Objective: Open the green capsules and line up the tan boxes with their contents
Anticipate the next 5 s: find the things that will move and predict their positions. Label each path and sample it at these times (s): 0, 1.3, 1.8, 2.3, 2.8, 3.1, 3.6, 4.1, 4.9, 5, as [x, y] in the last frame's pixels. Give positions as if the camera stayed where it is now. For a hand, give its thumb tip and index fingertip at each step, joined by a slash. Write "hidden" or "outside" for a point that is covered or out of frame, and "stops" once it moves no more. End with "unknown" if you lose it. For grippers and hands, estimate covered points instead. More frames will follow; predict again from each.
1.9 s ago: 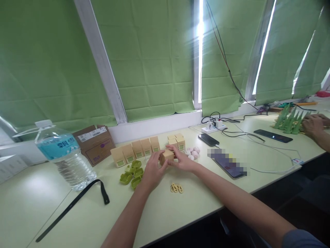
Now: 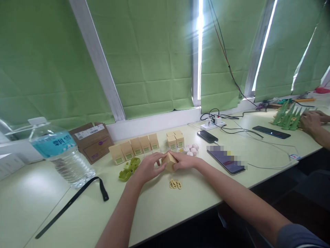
left hand: [166, 164]/[168, 157] [164, 165]/[167, 157] [165, 164]/[168, 155] [164, 165]/[168, 156] [164, 166]/[168, 156] [164, 166]/[168, 155] [162, 160]/[168, 153] [166, 162]/[168, 154] [160, 155]/[165, 151] [160, 155]/[165, 150]

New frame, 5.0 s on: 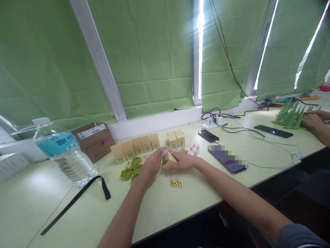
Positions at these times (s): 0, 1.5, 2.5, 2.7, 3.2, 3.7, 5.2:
left hand: [161, 154]/[166, 150] [161, 155]/[166, 154] [163, 155]/[167, 151] [164, 155]/[168, 151] [165, 156]/[168, 151] [168, 162]/[169, 153] [169, 162]/[168, 150]
right hand: [169, 171]/[167, 161] [175, 150]/[173, 149] [169, 159]/[167, 156] [169, 157]/[170, 156] [171, 156]/[167, 157] [171, 156]/[169, 159] [171, 155]/[168, 156]

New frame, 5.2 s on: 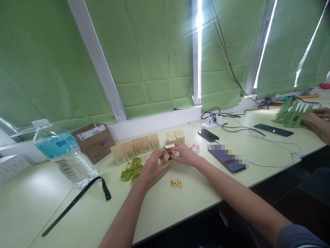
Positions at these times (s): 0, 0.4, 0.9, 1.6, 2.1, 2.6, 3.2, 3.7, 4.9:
small tan cardboard box: [167, 156] [167, 157] [170, 163] [167, 160] [166, 156] [164, 157] [167, 161] [170, 164] [162, 127]
green capsule shell: hidden hidden [171, 154] [176, 158] [176, 161] [175, 165] [176, 158] [177, 155] [179, 149]
clear plastic container: hidden hidden hidden hidden hidden [165, 152] [168, 147] [172, 141] [175, 138]
left hand: [169, 162]/[167, 150] [170, 162]/[168, 151] [170, 163]/[168, 152] [167, 160]/[166, 152] [167, 159]/[167, 152] [168, 159]/[166, 150] [164, 155]/[160, 142] [163, 155]/[165, 145] [160, 122]/[159, 121]
right hand: [171, 155]/[168, 156] [172, 154]/[169, 156] [174, 147]/[171, 150] [174, 149]/[171, 151] [171, 162]/[170, 163] [170, 158]/[167, 156] [174, 148]/[173, 148] [177, 146]/[175, 144] [179, 143]/[178, 141]

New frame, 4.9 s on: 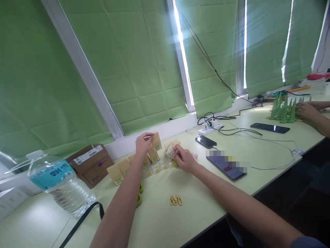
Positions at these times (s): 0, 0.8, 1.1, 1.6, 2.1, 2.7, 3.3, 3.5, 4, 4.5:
small tan cardboard box: [155, 143] [161, 148] [159, 153] stops
green capsule shell: [175, 163] [175, 164] [175, 164] [174, 171] [172, 179] [175, 176] hidden hidden hidden hidden
clear plastic container: [171, 152] [170, 152] [169, 153] [165, 164] [160, 171] [162, 170] [163, 168] stops
left hand: [154, 137]/[154, 136] [159, 144]/[158, 142] [155, 148]/[155, 148] [164, 156]/[165, 153] [166, 177]/[162, 163] [162, 175]/[161, 173] [138, 172]/[139, 173] [135, 174]/[137, 174] [135, 176]/[139, 176] [138, 173]/[141, 174]
right hand: [175, 156]/[174, 155] [174, 157]/[173, 156] [174, 157]/[173, 156] [173, 165]/[170, 163] [167, 173]/[163, 170] [168, 167]/[164, 162] [168, 174]/[164, 173] [168, 174]/[164, 174] stops

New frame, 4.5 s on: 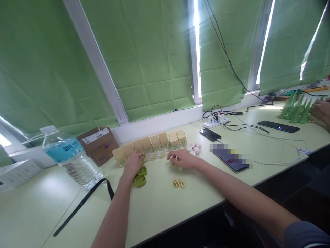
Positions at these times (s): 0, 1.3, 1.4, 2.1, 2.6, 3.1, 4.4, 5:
green capsule shell: hidden hidden hidden hidden [174, 161] [170, 158] [166, 157] [165, 157]
left hand: [143, 156]/[145, 158] [143, 160]/[145, 161] [143, 160]/[145, 160] [143, 159]/[145, 161] [156, 151]/[155, 151] [174, 161]/[174, 152] [169, 156]/[170, 152] [168, 156]/[169, 152]
right hand: [171, 160]/[168, 161] [173, 158]/[171, 159] [175, 156]/[175, 158] [176, 155]/[180, 159] [171, 153]/[169, 154] [172, 150]/[169, 148] [167, 162]/[165, 154] [167, 161]/[163, 153]

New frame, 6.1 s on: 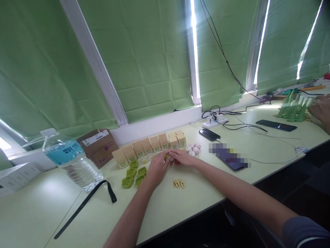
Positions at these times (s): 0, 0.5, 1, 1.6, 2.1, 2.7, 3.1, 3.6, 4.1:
pale pink round insert: [171, 159] [171, 159] hidden hidden hidden [172, 159] [172, 154] [171, 151] [191, 138]
right hand: [168, 152]/[164, 157] [167, 154]/[165, 159] [169, 156]/[167, 160] [173, 159]/[168, 161] [173, 160]/[169, 161] [172, 157]/[165, 157] [172, 154]/[167, 153] [172, 150]/[169, 149] [191, 140]/[191, 136]

